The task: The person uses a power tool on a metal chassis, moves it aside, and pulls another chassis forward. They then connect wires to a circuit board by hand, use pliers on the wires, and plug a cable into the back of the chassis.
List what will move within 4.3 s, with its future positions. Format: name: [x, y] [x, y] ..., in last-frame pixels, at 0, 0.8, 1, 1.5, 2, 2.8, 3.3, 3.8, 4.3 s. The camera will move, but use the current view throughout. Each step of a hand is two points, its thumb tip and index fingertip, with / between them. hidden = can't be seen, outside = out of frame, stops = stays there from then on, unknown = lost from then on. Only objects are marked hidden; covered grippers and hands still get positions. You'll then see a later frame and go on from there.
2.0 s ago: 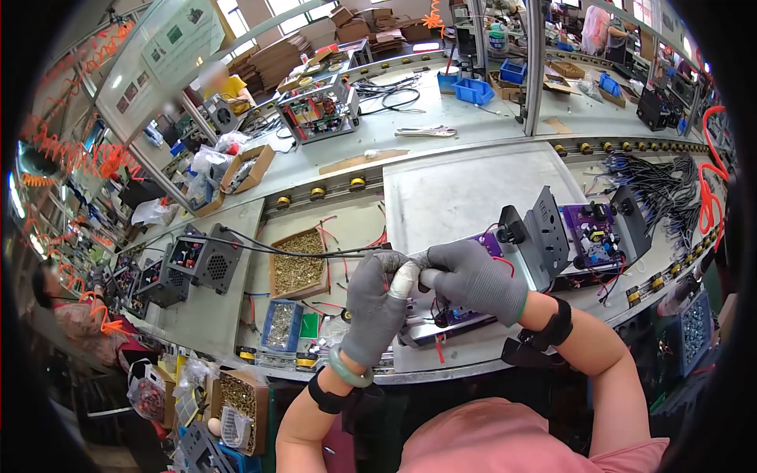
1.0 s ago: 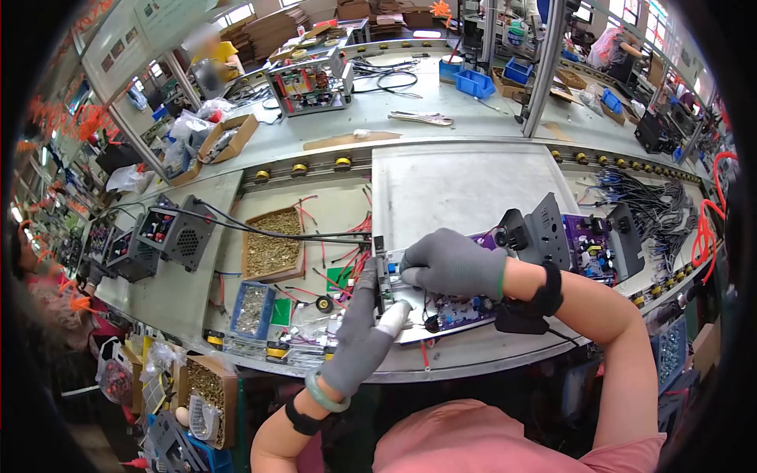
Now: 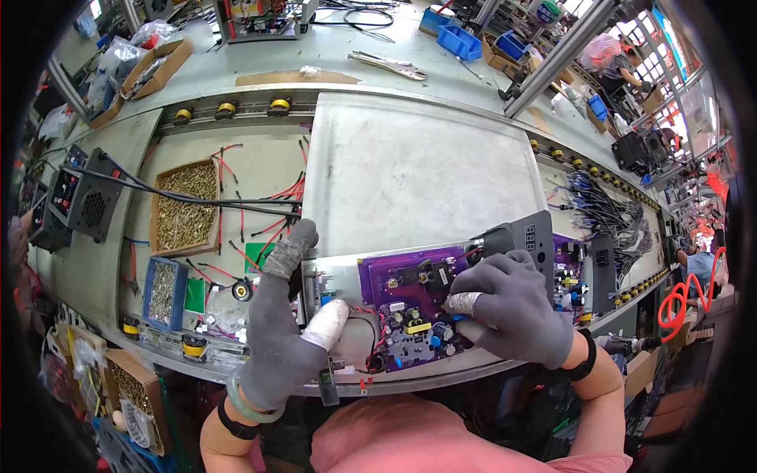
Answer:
metal chassis with purple circuit board: [414, 307] [408, 312] [417, 316] [426, 325] [443, 334] stops
thin wire with white connectors: hidden hidden hidden [192, 246] [391, 275] [395, 273] [407, 267] [435, 273] [354, 297]
left hand: [336, 307]/[299, 229] [265, 298]/[257, 277] [281, 266]/[281, 252] [222, 288]/[238, 269] [395, 298]/[390, 289] [396, 298]/[391, 291] [404, 305]/[386, 283] [448, 303]/[453, 222] [340, 316]/[328, 288]
right hand: [466, 321]/[454, 313] [469, 309]/[467, 307] [470, 311]/[469, 308] [472, 313]/[469, 310] [475, 319]/[473, 310] [478, 314]/[474, 309] [477, 316]/[475, 310] [477, 316]/[477, 307] [366, 307]/[361, 288]

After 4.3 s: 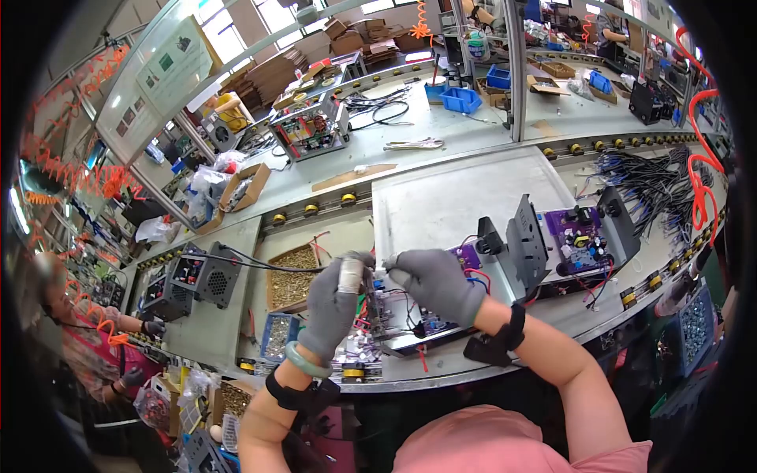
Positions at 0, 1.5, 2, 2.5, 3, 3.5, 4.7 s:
left hand: [366, 266]/[366, 263] [384, 302]/[368, 297] [386, 301]/[366, 290] [337, 308]/[332, 310] [355, 290]/[352, 289] [352, 317]/[348, 304] [442, 272]/[443, 275]
right hand: [392, 276]/[390, 269] [396, 273]/[399, 273] [391, 277]/[396, 277] [478, 259]/[469, 245] [478, 258]/[471, 254] [480, 259]/[473, 255] [453, 266]/[449, 258]

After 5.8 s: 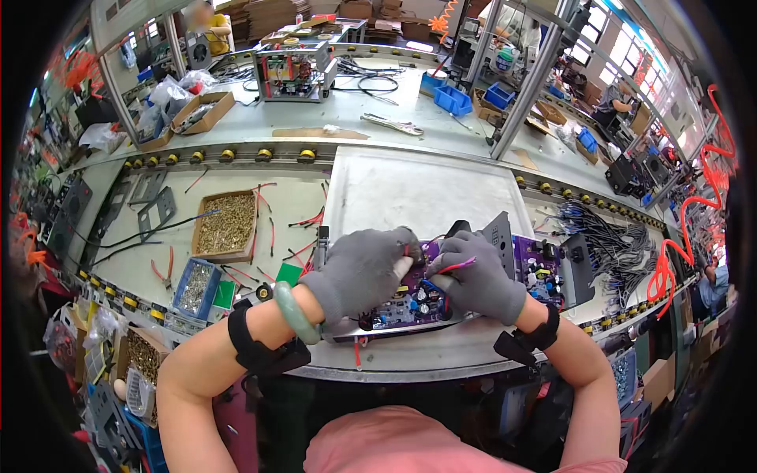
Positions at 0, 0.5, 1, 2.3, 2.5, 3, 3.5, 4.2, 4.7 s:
red wire with black ends: [407, 252] [409, 253] [406, 257] [413, 249] [415, 242] [432, 249] [444, 256] [446, 243] [434, 241]
red wire with purple ends: [454, 266] [446, 285] [448, 302] [451, 250] [455, 250] [452, 249] [454, 265] hidden hidden
left hand: [405, 259]/[406, 255] [408, 270]/[405, 264] [407, 277]/[407, 273] [418, 266]/[410, 262] [418, 266]/[411, 263] [423, 273]/[417, 265] [425, 275]/[427, 258] [447, 257]/[443, 253] [440, 261]/[436, 256]
right hand: [434, 281]/[435, 276] [439, 275]/[439, 273] [444, 291]/[438, 282] [442, 259]/[445, 260] [445, 257]/[446, 257] [443, 257]/[450, 257] [464, 250]/[462, 243] [475, 265]/[475, 242] [478, 265]/[475, 245]

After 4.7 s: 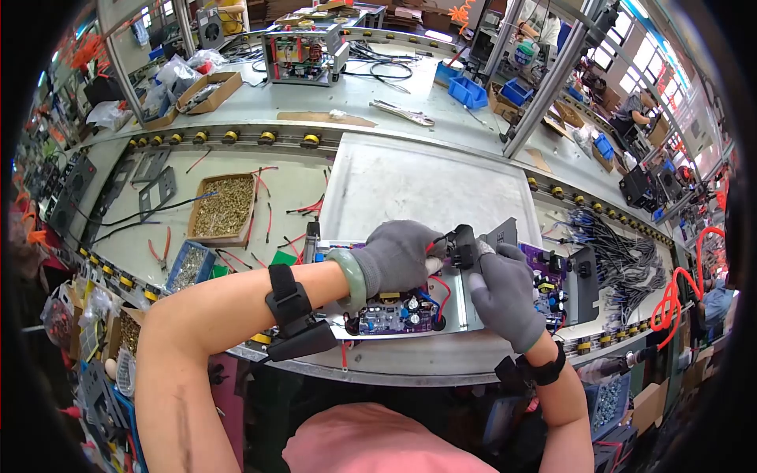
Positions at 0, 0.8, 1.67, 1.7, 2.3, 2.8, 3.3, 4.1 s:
metal chassis with purple circuit board: [408, 296] [404, 298] [390, 288] [390, 288] [385, 288] [243, 264] stops
red wire with black ends: [429, 248] [446, 254] [422, 246] [422, 246] hidden hidden [259, 240] [259, 240]
left hand: [437, 266]/[433, 260] [443, 263]/[437, 256] [438, 262]/[425, 263] [438, 262]/[427, 263] [447, 257]/[435, 252] [477, 320]/[482, 312] [485, 316]/[484, 315] [488, 325]/[502, 307]
right hand: [477, 275]/[476, 252] [475, 277]/[474, 251] [473, 276]/[476, 249] [473, 275]/[476, 248] [470, 281]/[475, 256] [423, 400]/[418, 319] [348, 397]/[345, 323] [372, 392]/[374, 340]

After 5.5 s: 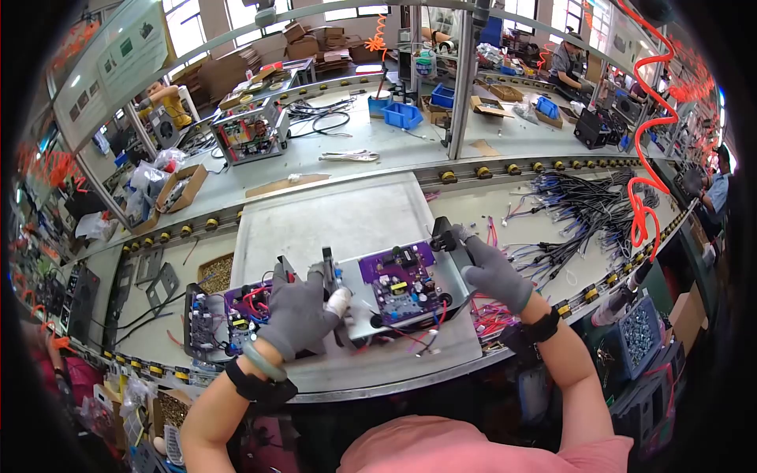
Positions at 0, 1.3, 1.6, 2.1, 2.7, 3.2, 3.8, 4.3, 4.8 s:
left hand: [342, 297]/[318, 274] [355, 300]/[324, 274] [355, 300]/[326, 275] [354, 298]/[328, 278] [353, 299]/[333, 279] [348, 292]/[327, 269] [391, 365]/[405, 348] [399, 319]/[400, 282] [418, 309]/[428, 294]
right hand: [469, 268]/[454, 231] [416, 240]/[415, 240] [419, 243]/[412, 240] [421, 241]/[412, 238] [425, 247]/[415, 242] [424, 251]/[406, 242] [457, 329]/[454, 330] [429, 312]/[430, 310] [415, 314]/[422, 311]

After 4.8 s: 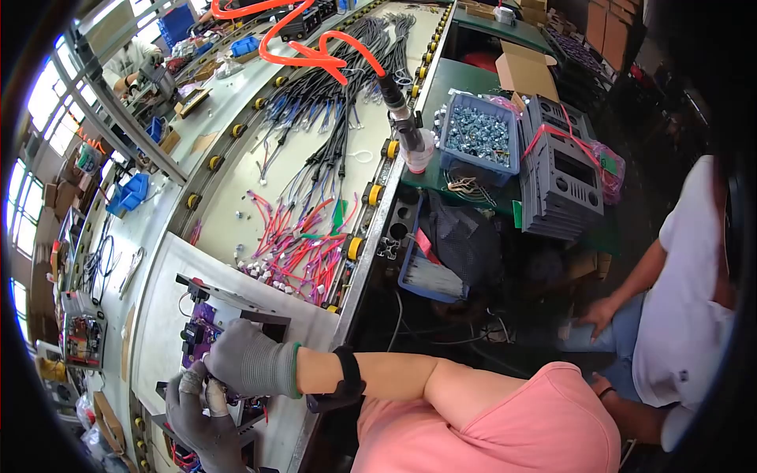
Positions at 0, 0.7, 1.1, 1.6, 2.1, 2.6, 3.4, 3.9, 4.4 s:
left hand: [207, 386]/[200, 366] [203, 377]/[197, 372] [211, 351]/[208, 361] [242, 381]/[223, 372] [245, 382]/[227, 371] [249, 386]/[225, 376] [243, 393]/[232, 388] [217, 347]/[235, 342] [274, 377]/[253, 366]
right hand: [228, 373]/[231, 364] [224, 362]/[215, 354] [208, 345]/[210, 335] [214, 330]/[210, 334] [222, 330]/[214, 333] [217, 335]/[214, 333] [198, 354]/[185, 354] [231, 359]/[225, 358] [214, 318]/[213, 314]

